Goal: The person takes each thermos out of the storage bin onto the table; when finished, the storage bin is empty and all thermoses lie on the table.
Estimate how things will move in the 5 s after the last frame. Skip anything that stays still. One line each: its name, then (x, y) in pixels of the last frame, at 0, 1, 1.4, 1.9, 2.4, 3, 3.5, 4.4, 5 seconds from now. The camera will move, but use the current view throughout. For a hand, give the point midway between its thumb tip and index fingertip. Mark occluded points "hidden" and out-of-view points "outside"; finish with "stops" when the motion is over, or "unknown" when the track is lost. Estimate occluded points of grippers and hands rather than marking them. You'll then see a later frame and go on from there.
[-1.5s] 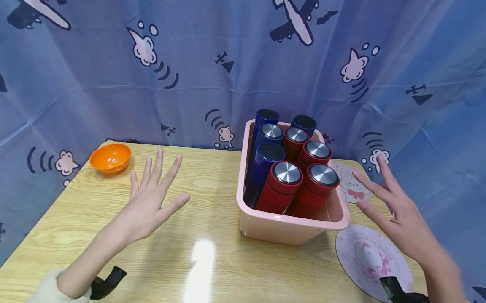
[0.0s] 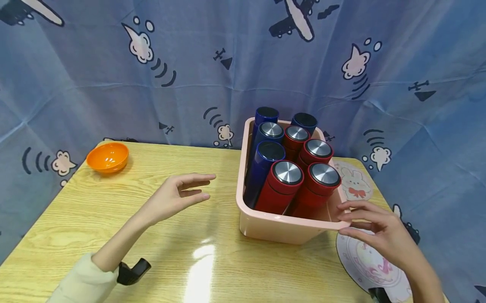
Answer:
left hand: (220, 186) (251, 164) (263, 164) (274, 168) (287, 167) (296, 170) (295, 179) (293, 190) (293, 194)

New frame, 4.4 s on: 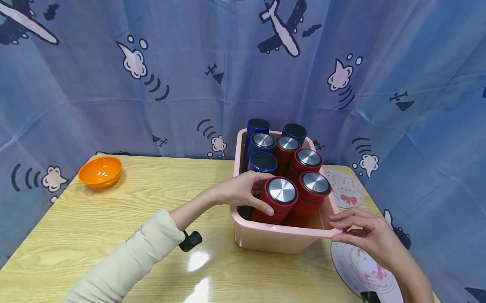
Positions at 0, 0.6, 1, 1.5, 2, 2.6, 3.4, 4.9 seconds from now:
red thermos with silver top: (273, 204) (274, 205) (274, 207) (271, 199) (268, 190) (264, 177) (247, 156) (195, 171)
left hand: (285, 196) (286, 201) (286, 202) (282, 192) (278, 180) (275, 159) (251, 129) (198, 153)

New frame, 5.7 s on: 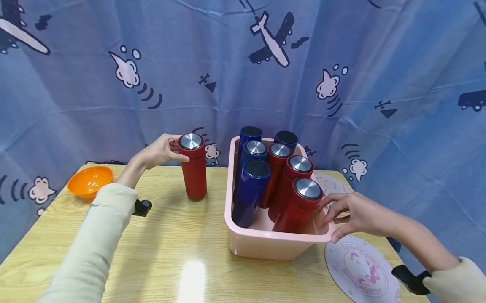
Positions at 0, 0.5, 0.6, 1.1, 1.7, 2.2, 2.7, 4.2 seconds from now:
red thermos with silver top: (194, 167) (196, 162) (197, 161) (203, 160) (203, 158) (205, 158) (208, 157) (209, 154)
left hand: (201, 151) (202, 144) (203, 142) (209, 139) (207, 140) (208, 139) (210, 138) (195, 149)

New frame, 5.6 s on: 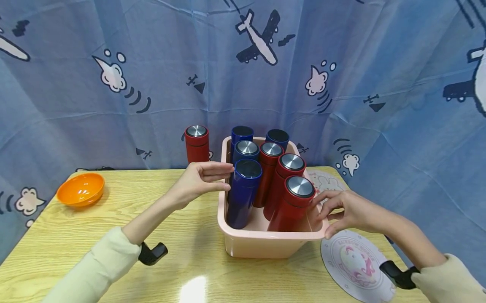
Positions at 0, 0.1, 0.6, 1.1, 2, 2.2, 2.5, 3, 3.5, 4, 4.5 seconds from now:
glossy blue thermos with black top: (242, 194) (242, 194) (242, 194) (244, 194) (244, 195) (243, 196) (244, 193) (246, 187) (242, 182) (241, 181) (242, 166)
left hand: (238, 176) (239, 173) (246, 166) (248, 168) (260, 180) (260, 181) (259, 175) (258, 164) (255, 159) (256, 156) (256, 140)

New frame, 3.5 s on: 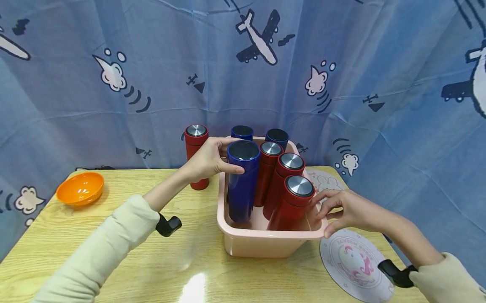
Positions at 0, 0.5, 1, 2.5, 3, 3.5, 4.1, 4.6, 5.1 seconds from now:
glossy blue thermos with black top: (242, 181) (241, 180) (242, 165) (179, 161) (176, 180) (182, 195) (191, 191) (195, 182) (196, 179)
left hand: (255, 158) (256, 155) (256, 139) (182, 129) (183, 157) (192, 175) (201, 171) (203, 160) (206, 158)

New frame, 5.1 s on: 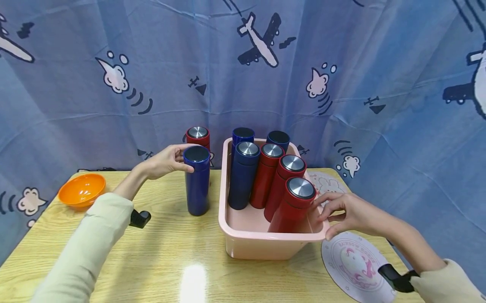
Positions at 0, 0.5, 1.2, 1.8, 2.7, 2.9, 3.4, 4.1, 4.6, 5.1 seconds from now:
left hand: (207, 159) (207, 158) (201, 159) (199, 160) (181, 157) (180, 161) (194, 170) (244, 162) (255, 142) (260, 147)

